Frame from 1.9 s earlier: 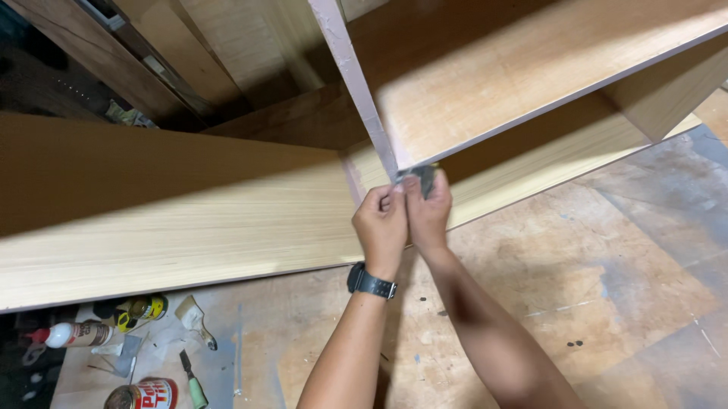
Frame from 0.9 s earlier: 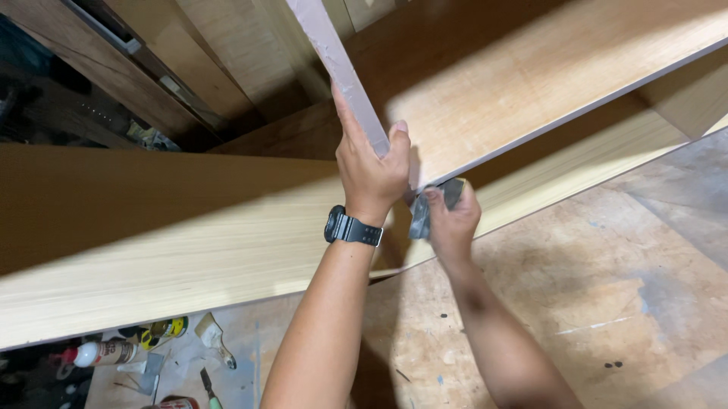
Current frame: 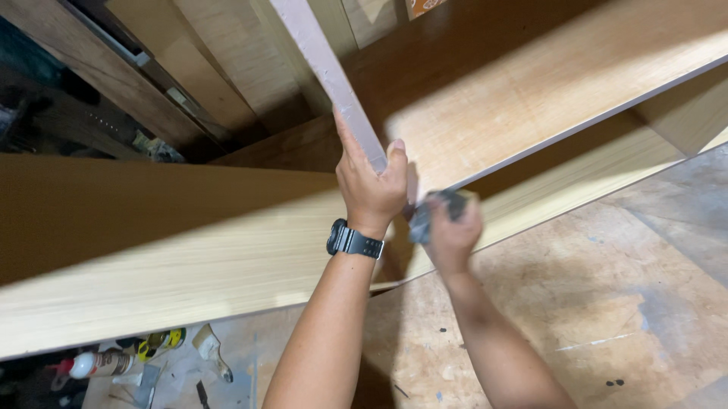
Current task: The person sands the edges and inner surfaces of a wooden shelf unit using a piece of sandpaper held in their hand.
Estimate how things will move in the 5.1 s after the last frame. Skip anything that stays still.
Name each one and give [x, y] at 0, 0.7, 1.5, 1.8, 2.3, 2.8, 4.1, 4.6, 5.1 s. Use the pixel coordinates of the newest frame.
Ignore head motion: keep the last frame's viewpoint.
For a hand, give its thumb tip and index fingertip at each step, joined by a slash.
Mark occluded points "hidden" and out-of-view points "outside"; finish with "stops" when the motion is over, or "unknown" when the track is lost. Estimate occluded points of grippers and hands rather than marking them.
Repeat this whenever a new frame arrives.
folded dark gray sandpaper: [437, 212] [459, 212] [437, 202] [438, 195] [430, 161] [438, 171] [433, 163] [435, 171] [429, 163]
left hand: [394, 145]/[339, 103] [397, 144]/[341, 104] [404, 136]/[342, 98] stops
right hand: [419, 199]/[437, 205] [428, 198]/[444, 205] [427, 260]/[417, 194] [442, 216]/[417, 193] [434, 199]/[412, 171] [434, 206]/[416, 182] [427, 203]/[412, 176] [430, 213]/[415, 186] [430, 202]/[411, 176]

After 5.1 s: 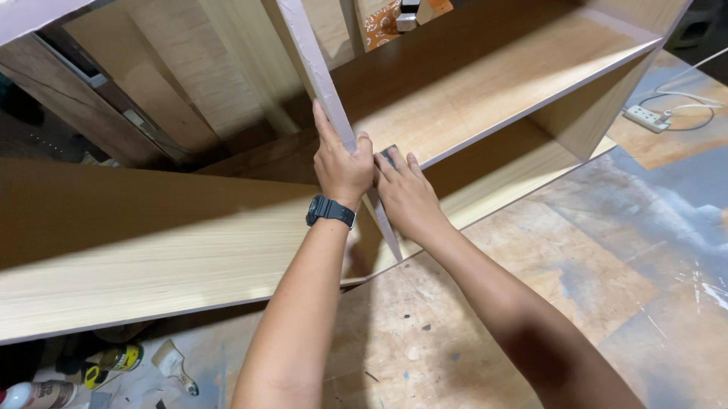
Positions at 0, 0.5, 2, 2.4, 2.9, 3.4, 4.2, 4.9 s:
folded dark gray sandpaper: [388, 157] [394, 167] [514, 101] [575, 50] [547, 89] [608, 44] [613, 50] [411, 143]
left hand: [365, 134]/[316, 97] [364, 136]/[315, 97] [360, 135]/[318, 103] [346, 146]/[318, 137] [475, 150]/[433, 130] [471, 165]/[435, 129] [468, 172]/[437, 129] [424, 264]/[407, 254]
right hand: [390, 188]/[374, 168] [398, 198]/[382, 175] [502, 131]/[498, 102] [558, 93]/[555, 61] [566, 114]/[551, 84] [613, 74]/[601, 47] [600, 80]/[597, 52] [437, 176]/[413, 151]

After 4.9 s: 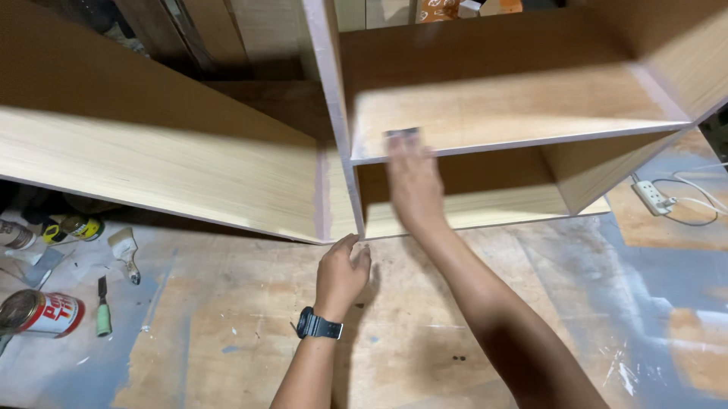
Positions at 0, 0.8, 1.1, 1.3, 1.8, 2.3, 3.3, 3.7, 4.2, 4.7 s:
folded dark gray sandpaper: [402, 136] [466, 130] [475, 130] [608, 122] [630, 116] [668, 138] [415, 201] [513, 144] [389, 267] [389, 292]
left hand: [367, 253]/[358, 238] [319, 265]/[318, 251] [329, 278]/[330, 261] [328, 281]/[328, 266] [377, 292]/[375, 276] [411, 295]/[407, 282] [416, 288]/[412, 273] [386, 297]/[382, 283] [365, 287]/[365, 274] [369, 289]/[367, 271]
right hand: [414, 178]/[400, 145] [449, 172]/[448, 129] [485, 178]/[471, 134] [571, 154]/[594, 113] [618, 161]/[627, 111] [627, 164]/[656, 133] [438, 202]/[425, 185] [478, 187]/[502, 154] [404, 277]/[396, 251] [432, 286]/[391, 287]

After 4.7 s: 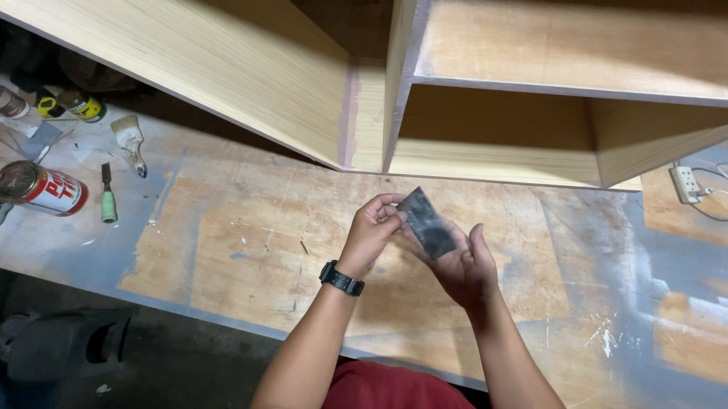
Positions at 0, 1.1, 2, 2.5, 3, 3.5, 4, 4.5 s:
folded dark gray sandpaper: [425, 223] [506, 78] [478, 73] [454, 71] [456, 69] [517, 19] [453, 37] [444, 45]
left hand: [404, 216]/[405, 199] outside [442, 3]/outside [433, 4]/outside [429, 6]/outside [432, 6]/outside [436, 3]/outside outside
right hand: [475, 224]/[431, 218] [489, 89]/[512, 64] [466, 89]/[486, 65] [451, 86]/[472, 64] [454, 85]/[479, 64] [505, 27]/outside [449, 74]/[445, 32] [437, 87]/[430, 55]

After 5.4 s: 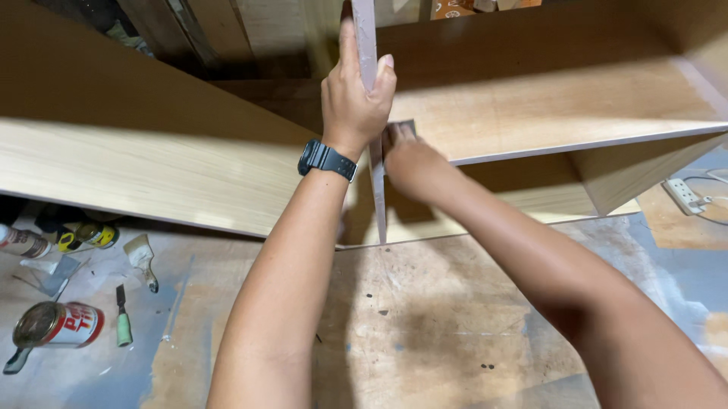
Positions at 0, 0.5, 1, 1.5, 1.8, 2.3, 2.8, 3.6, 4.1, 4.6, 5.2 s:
folded dark gray sandpaper: [400, 131] [403, 126] [403, 145] [407, 143] [402, 143] [402, 151] [399, 135] [403, 139] [399, 141] [400, 151] [401, 150]
right hand: [397, 155]/[389, 136] [401, 157]/[381, 140] [405, 175]/[391, 148] [403, 176]/[390, 149] [407, 179]/[390, 150] [413, 179]/[392, 149] [405, 168]/[387, 144] [410, 177]/[388, 147] [405, 171]/[387, 145] [405, 181]/[387, 153] [406, 181]/[387, 153]

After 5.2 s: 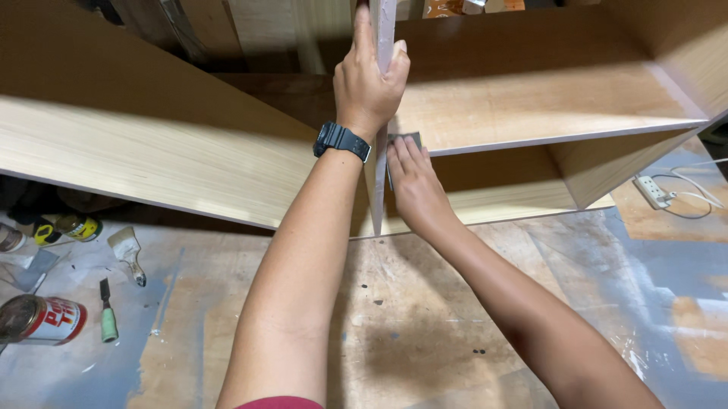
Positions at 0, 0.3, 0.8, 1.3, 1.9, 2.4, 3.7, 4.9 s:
folded dark gray sandpaper: [404, 144] [404, 139] [426, 142] [397, 133] [400, 139] [399, 127] [396, 119] [455, 190]
left hand: [401, 47]/[363, 1] [399, 49]/[361, 4] [394, 48]/[361, 4] [394, 47]/[360, 3] [393, 50]/[358, 9] [393, 49]/[357, 8] [393, 50]/[357, 8] [382, 240]/[379, 234]
right hand: [408, 174]/[390, 147] [405, 174]/[388, 149] [441, 185]/[415, 142] [400, 161]/[384, 136] [400, 168]/[386, 142] [404, 155]/[378, 132] [402, 140]/[383, 131] [482, 211]/[458, 182]

